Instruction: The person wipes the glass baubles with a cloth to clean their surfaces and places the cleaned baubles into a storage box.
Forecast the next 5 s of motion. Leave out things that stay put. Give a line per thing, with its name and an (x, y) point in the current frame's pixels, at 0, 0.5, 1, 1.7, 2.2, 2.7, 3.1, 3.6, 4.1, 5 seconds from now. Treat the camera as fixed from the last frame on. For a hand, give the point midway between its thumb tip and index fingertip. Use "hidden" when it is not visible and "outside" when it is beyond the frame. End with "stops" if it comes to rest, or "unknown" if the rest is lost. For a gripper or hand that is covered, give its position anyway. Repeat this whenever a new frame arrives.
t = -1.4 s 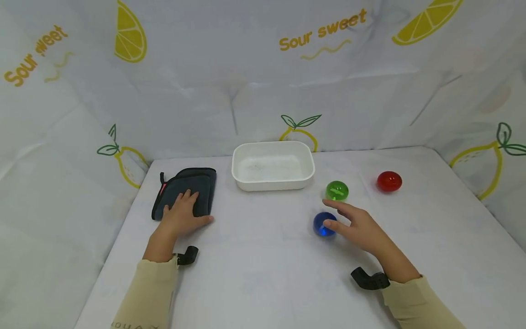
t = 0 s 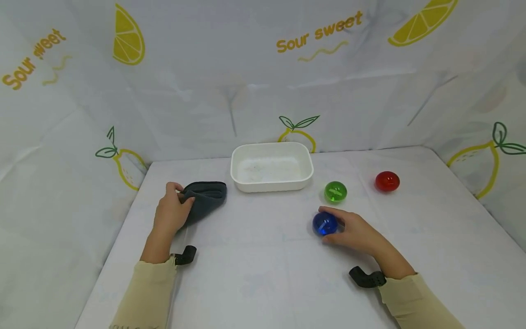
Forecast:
dark gray cloth: (198, 200) (199, 196) (199, 195) (206, 180) (253, 182) (263, 189) (266, 192) (263, 190) stops
blue glass ball: (325, 224) (325, 224) (324, 223) (310, 208) (281, 187) (283, 188) (285, 190) (281, 191) stops
left hand: (193, 194) (205, 202) (200, 201) (201, 172) (251, 176) (271, 186) (273, 194) (270, 187) stops

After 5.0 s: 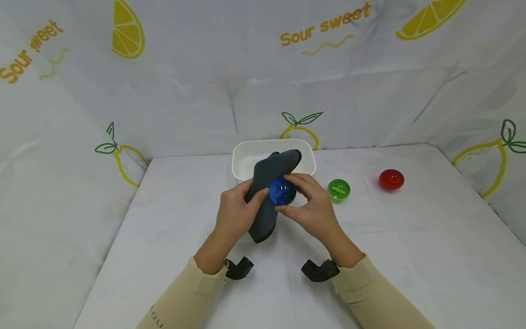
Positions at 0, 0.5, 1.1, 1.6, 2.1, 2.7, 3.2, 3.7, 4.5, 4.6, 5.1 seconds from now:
dark gray cloth: (265, 188) (269, 188) (262, 188) (270, 174) (272, 172) (270, 170) (271, 169) (275, 172) (271, 175) stops
blue glass ball: (282, 192) (290, 184) (278, 197) (288, 181) (294, 163) (285, 176) (288, 171) (294, 167) (290, 171) stops
left hand: (271, 185) (276, 189) (267, 182) (275, 172) (278, 171) (274, 165) (275, 169) (276, 175) (271, 169) stops
right hand: (286, 194) (295, 182) (281, 197) (292, 182) (297, 162) (287, 176) (291, 171) (299, 165) (295, 170) stops

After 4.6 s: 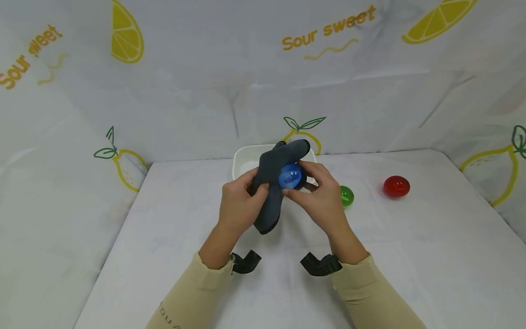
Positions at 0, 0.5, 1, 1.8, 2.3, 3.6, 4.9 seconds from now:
blue glass ball: (292, 176) (289, 177) (289, 179) (284, 182) (289, 179) (293, 181) (288, 187)
left hand: (272, 175) (272, 176) (272, 173) (273, 174) (278, 178) (276, 174) (280, 186)
right hand: (297, 177) (293, 178) (293, 178) (288, 184) (293, 178) (296, 183) (293, 184)

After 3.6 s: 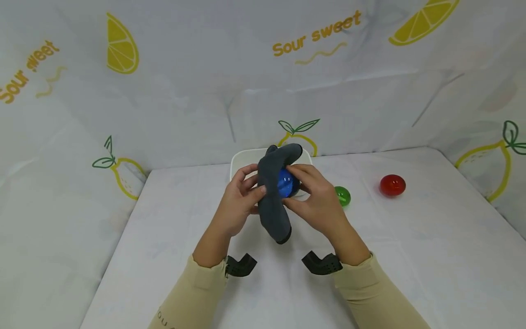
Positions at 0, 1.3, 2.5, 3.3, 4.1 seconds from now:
left hand: (270, 177) (274, 188) (271, 181) (272, 182) (276, 187)

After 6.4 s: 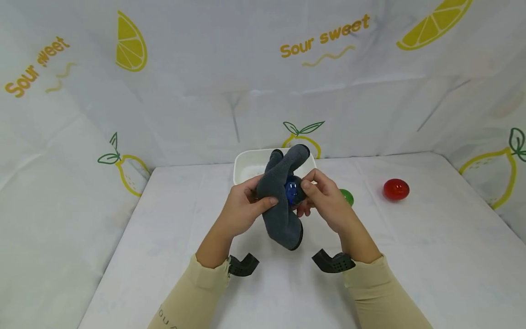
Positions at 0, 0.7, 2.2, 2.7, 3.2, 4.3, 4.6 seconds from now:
blue glass ball: (293, 191) (289, 187) stops
right hand: (308, 187) (298, 194) (296, 184) stops

